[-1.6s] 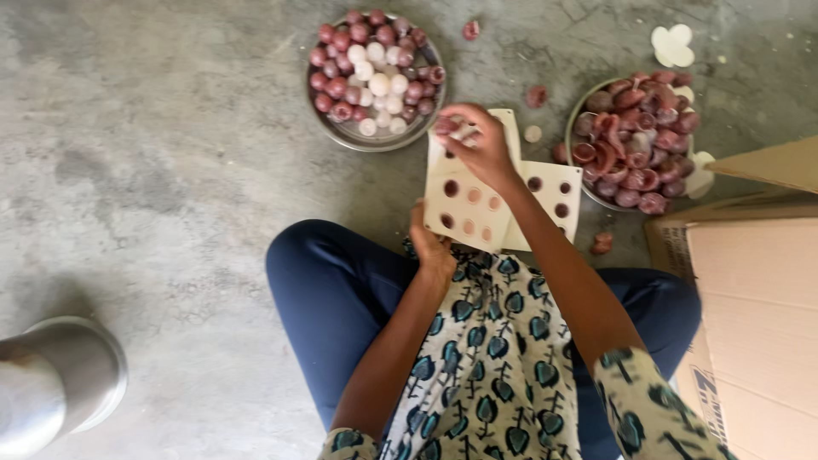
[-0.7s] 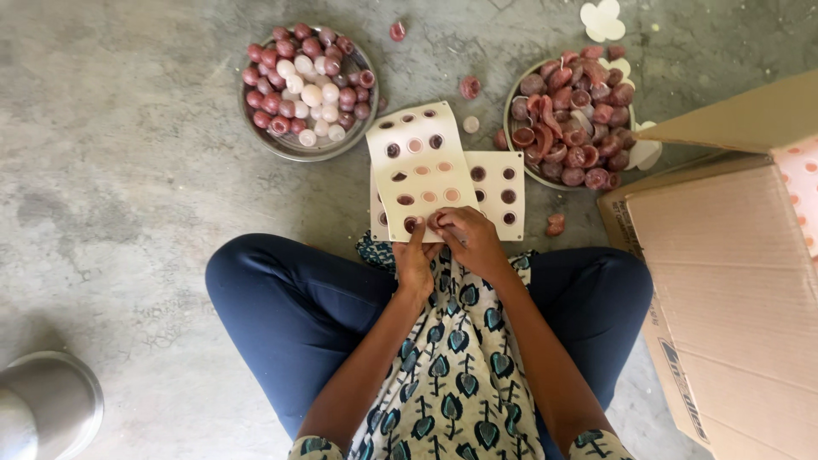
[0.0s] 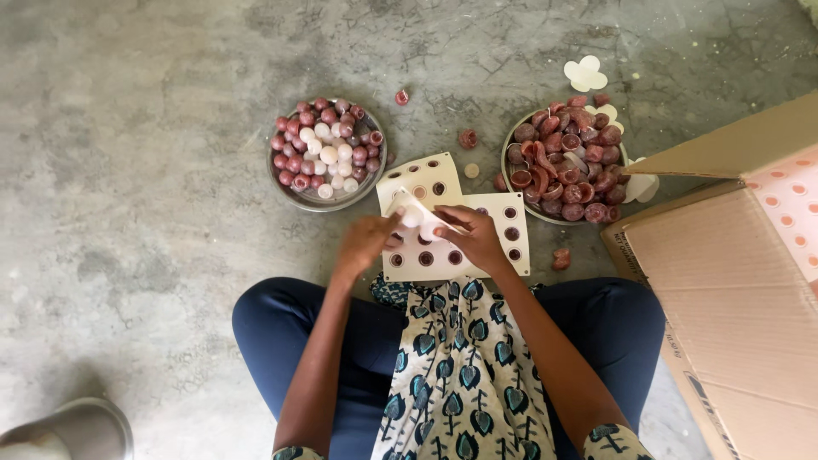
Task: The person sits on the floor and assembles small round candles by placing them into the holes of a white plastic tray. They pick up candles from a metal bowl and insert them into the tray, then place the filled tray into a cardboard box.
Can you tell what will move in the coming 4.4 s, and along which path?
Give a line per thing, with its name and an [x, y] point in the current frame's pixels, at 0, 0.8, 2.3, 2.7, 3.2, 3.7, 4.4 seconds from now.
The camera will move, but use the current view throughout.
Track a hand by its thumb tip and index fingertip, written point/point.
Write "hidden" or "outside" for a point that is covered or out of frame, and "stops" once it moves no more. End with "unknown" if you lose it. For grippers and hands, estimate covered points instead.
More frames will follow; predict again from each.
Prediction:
left hand: [404, 213]/[404, 229] [424, 215]/[422, 213] [408, 188]/[413, 192] [405, 186]/[405, 185] [406, 186]/[405, 187] [404, 185]/[401, 185] [385, 225]/[400, 222]
right hand: [436, 230]/[435, 207] [438, 223]/[433, 209] [429, 212]/[427, 202] [429, 211]/[424, 202] [425, 215]/[424, 208] [427, 209]/[421, 205] [420, 263]/[412, 247]

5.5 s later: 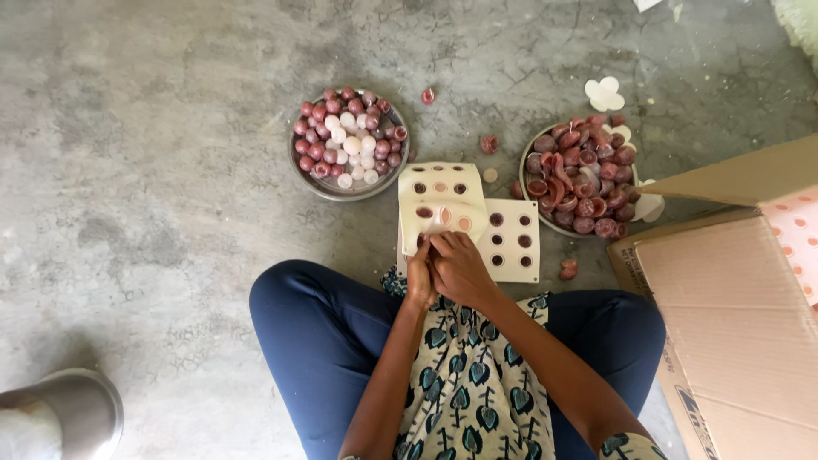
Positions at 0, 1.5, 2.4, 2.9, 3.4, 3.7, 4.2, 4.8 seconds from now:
white silicone mold tray: [441, 208] [444, 212] [443, 216] [443, 218] [444, 220] [445, 218] [470, 196] [451, 211]
small round maroon candle: hidden hidden [441, 266] [442, 267] [440, 266] [447, 259] [425, 197] [414, 226]
left hand: [425, 237]/[438, 232] [401, 245]/[412, 239] [400, 252]/[409, 245] [402, 252]/[412, 246] [400, 250]/[410, 244] [414, 242]/[413, 238] [444, 207]/[414, 176] [421, 223]/[415, 219]
right hand: [431, 269]/[434, 260] [430, 240]/[431, 239] [450, 223]/[450, 227] [427, 248]/[425, 238] [500, 202]/[494, 218] [507, 199]/[515, 197] [506, 175]/[522, 164] [443, 200]/[457, 211]

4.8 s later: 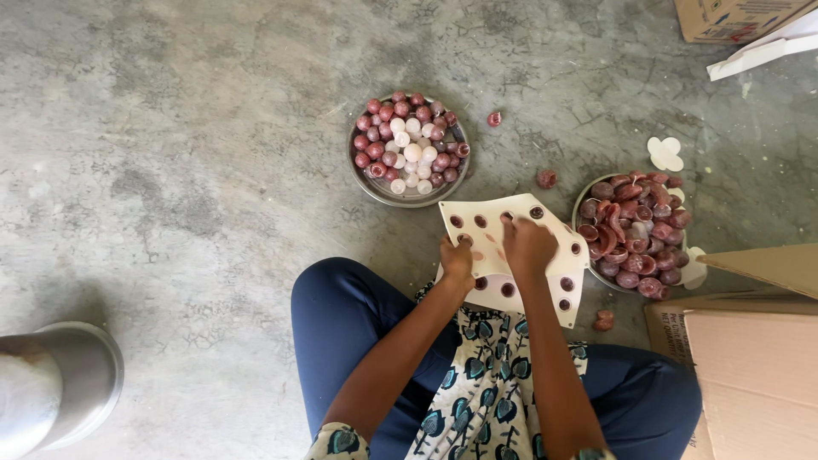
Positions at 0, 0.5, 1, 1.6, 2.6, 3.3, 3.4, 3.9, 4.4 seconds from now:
white silicone mold tray: [506, 233] [511, 237] [501, 223] [518, 225] [527, 220] [524, 226] [523, 228] [527, 227] [529, 227]
small round maroon candle: [464, 239] [455, 237] [446, 235] [467, 232] hidden hidden hidden hidden hidden
small round maroon candle: [450, 175] [444, 181] [493, 252] hidden hidden hidden hidden hidden hidden
left hand: [470, 238]/[464, 232] [464, 239]/[462, 240] [450, 253]/[456, 248] [456, 249]/[469, 251] [494, 234]/[480, 239] [490, 230]/[487, 227] [489, 225]/[484, 225] [496, 217]/[490, 215] [442, 211]/[428, 211]
right hand: [502, 220]/[513, 234] [442, 188]/[440, 167] [502, 258]/[503, 242] [479, 261]/[478, 249] [501, 239]/[490, 246] [501, 234]/[492, 236] [500, 235]/[492, 234] [499, 240]/[494, 234] [503, 237]/[502, 233]

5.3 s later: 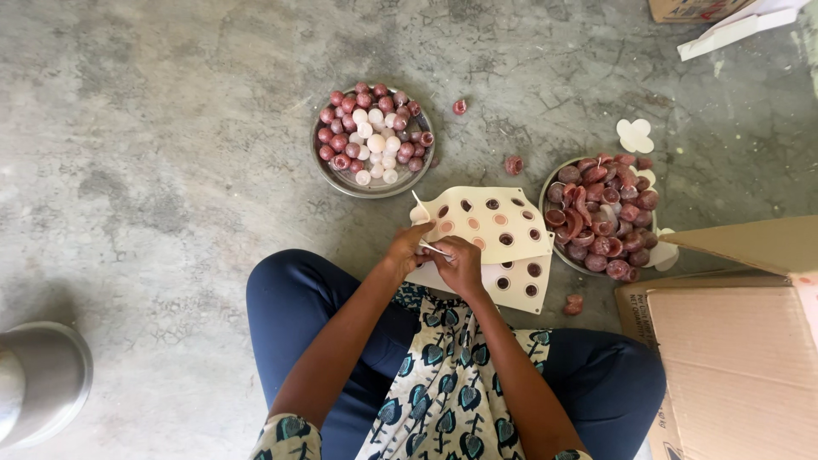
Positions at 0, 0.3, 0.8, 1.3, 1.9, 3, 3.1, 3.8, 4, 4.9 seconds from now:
white silicone mold tray: [479, 225] [472, 225] [470, 227] [463, 231] [465, 223] [474, 222] [474, 221] [473, 225] [474, 225] [467, 229]
small round maroon candle: hidden [349, 169] [339, 158] [473, 223] [457, 238] hidden hidden hidden hidden hidden
left hand: [433, 223]/[436, 233] [424, 226]/[425, 232] [426, 231]/[428, 234] [391, 230]/[409, 228] [426, 245]/[435, 247] [428, 236]/[430, 245] [426, 234]/[431, 242] [424, 237]/[426, 235] [422, 236]/[424, 233] [430, 235]/[430, 236]
right hand: [431, 252]/[426, 248] [422, 253]/[420, 248] [348, 165]/[331, 148] [479, 223]/[477, 211] [458, 243]/[461, 224] [455, 258]/[448, 240] [453, 257]/[445, 240] [453, 252]/[447, 242] [454, 260]/[446, 240] [445, 260]/[435, 246]

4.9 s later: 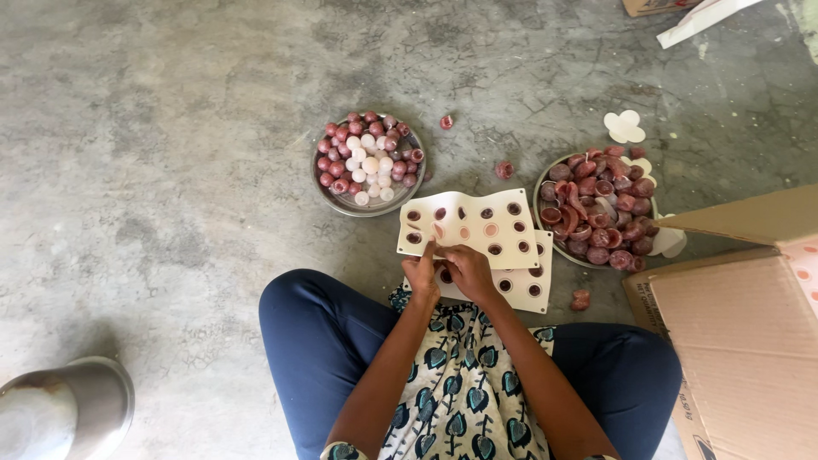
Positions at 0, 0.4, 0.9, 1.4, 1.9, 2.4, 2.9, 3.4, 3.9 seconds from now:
white silicone mold tray: [465, 230] [452, 234] [446, 241] [455, 229] [453, 230] [450, 233] [456, 231] [455, 227] [460, 232]
small round maroon candle: [413, 226] [395, 235] [401, 232] [406, 228] [398, 240] [399, 242] [401, 239] stops
small round maroon candle: [414, 238] [398, 253] [403, 250] [407, 248] [401, 257] [402, 261] [403, 258] [399, 247] [403, 249]
small round maroon candle: hidden hidden hidden [434, 252] [428, 248] [426, 249] [429, 251] [423, 239] [428, 242]
small round maroon candle: [339, 187] [339, 187] [322, 198] [455, 247] [460, 238] [461, 239] [459, 244] [451, 245] hidden
left hand: [432, 239]/[432, 240] [422, 248]/[421, 245] [435, 250]/[425, 249] [437, 247]/[415, 242] [432, 248]/[437, 245] [443, 256]/[446, 251] [441, 246]/[455, 247] [434, 242]/[439, 237] [447, 244]/[454, 246]
right hand: [447, 262]/[435, 249] [429, 253]/[415, 239] [321, 200]/[314, 194] [452, 248]/[456, 232] [471, 236]/[468, 228] [468, 244]/[468, 228] [463, 249]/[460, 235] [462, 265]/[457, 235] [464, 263]/[461, 237]

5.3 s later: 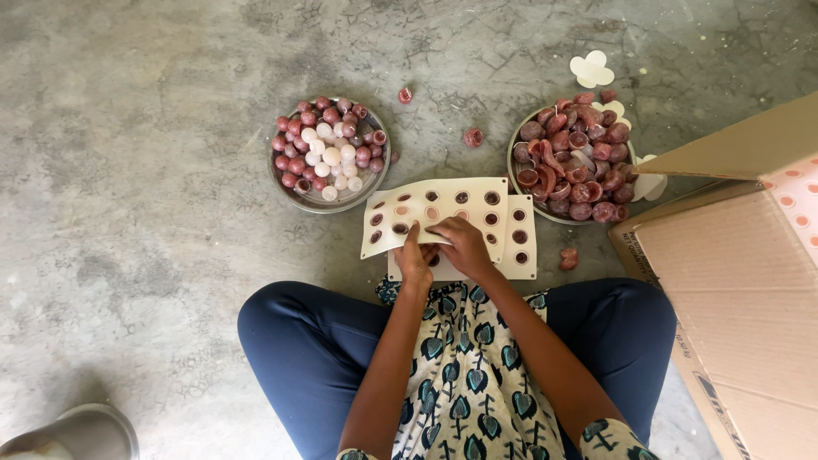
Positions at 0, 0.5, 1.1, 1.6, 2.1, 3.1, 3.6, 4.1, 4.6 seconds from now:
white silicone mold tray: [435, 213] [433, 214] [434, 216] [430, 221] [430, 228] [443, 222] [438, 229] [443, 231] [446, 233]
small round maroon candle: [374, 236] [376, 239] [373, 234] [368, 232] [374, 243] [374, 241] [371, 252] stops
small round maroon candle: [400, 229] [399, 231] [397, 229] [395, 230] [398, 240] [394, 236] [393, 249] [397, 251] [401, 250]
small round maroon candle: hidden [429, 234] [427, 236] hidden hidden [425, 238] [422, 251] [426, 250] [430, 249]
small round maroon candle: hidden hidden hidden hidden [316, 199] [488, 226] [475, 226] [474, 245] [482, 235]
left hand: [416, 223]/[412, 221] [415, 222]/[407, 218] [420, 224]/[411, 217] [429, 221]/[430, 220] [429, 240]/[423, 234] [426, 234]/[410, 229] [450, 248]/[451, 246] [448, 247]/[450, 244] [456, 245]/[450, 241]
right hand: [438, 243]/[428, 227] [438, 244]/[430, 234] [440, 249]/[429, 241] [435, 247]/[430, 240] [421, 232]/[417, 222] [491, 229]/[492, 215] [474, 224]/[473, 219] [460, 248]/[468, 245] [476, 252]/[473, 236]

